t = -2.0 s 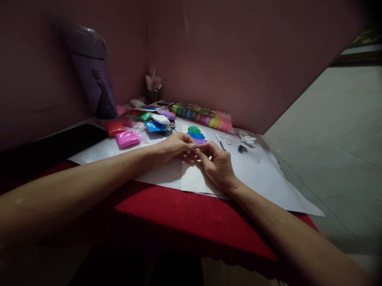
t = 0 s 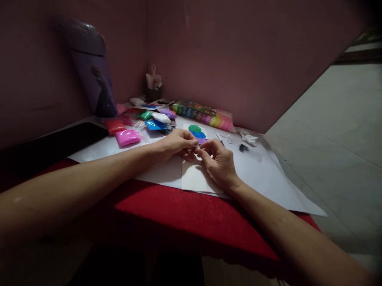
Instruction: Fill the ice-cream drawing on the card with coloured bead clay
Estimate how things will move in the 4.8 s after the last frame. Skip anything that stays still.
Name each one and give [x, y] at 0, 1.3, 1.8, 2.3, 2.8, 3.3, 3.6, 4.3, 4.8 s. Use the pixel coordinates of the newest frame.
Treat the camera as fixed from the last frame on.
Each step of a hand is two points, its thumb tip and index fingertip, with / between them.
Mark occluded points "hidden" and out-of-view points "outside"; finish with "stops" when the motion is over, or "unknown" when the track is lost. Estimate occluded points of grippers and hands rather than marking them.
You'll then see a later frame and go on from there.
left hand: [200, 142]/[198, 146] [205, 143]/[199, 149] [205, 137]/[197, 148] [203, 133]/[194, 151] [202, 137]/[197, 150] [202, 143]/[197, 146] [200, 144]/[198, 147] [200, 146]/[198, 150] [199, 147]/[198, 150]
right hand: [198, 150]/[201, 150] [198, 148]/[197, 146] [199, 147]/[199, 146] [199, 148]/[199, 148] [199, 148]/[199, 149] [197, 151]/[197, 153] [196, 151]/[196, 154] stops

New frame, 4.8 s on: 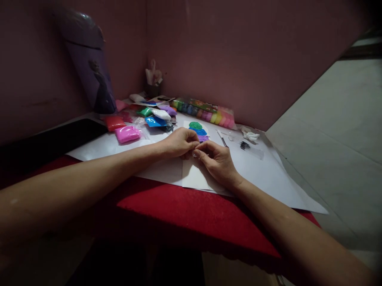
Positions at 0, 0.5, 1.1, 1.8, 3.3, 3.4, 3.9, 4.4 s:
left hand: [200, 144]/[199, 148] [201, 143]/[199, 148] [201, 142]/[199, 144] [206, 147]/[205, 148] [204, 143]/[200, 142] [205, 140]/[201, 143] [201, 143]/[199, 141] [202, 140]/[199, 140]
right hand: [196, 152]/[195, 154] [196, 151]/[195, 154] [203, 142]/[204, 144] [203, 143]/[205, 144] [199, 146]/[201, 144] [200, 146]/[201, 145] [200, 143]/[202, 145] [202, 142]/[203, 141]

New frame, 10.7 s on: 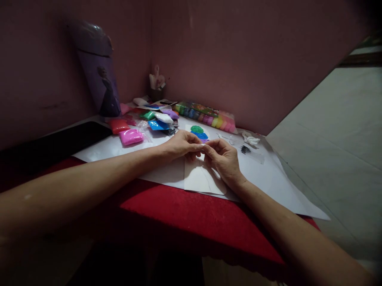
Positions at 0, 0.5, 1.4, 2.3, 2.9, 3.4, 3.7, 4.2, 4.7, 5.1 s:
left hand: [208, 146]/[204, 150] [201, 141]/[202, 145] [209, 147]/[204, 150] [206, 146]/[202, 150] stops

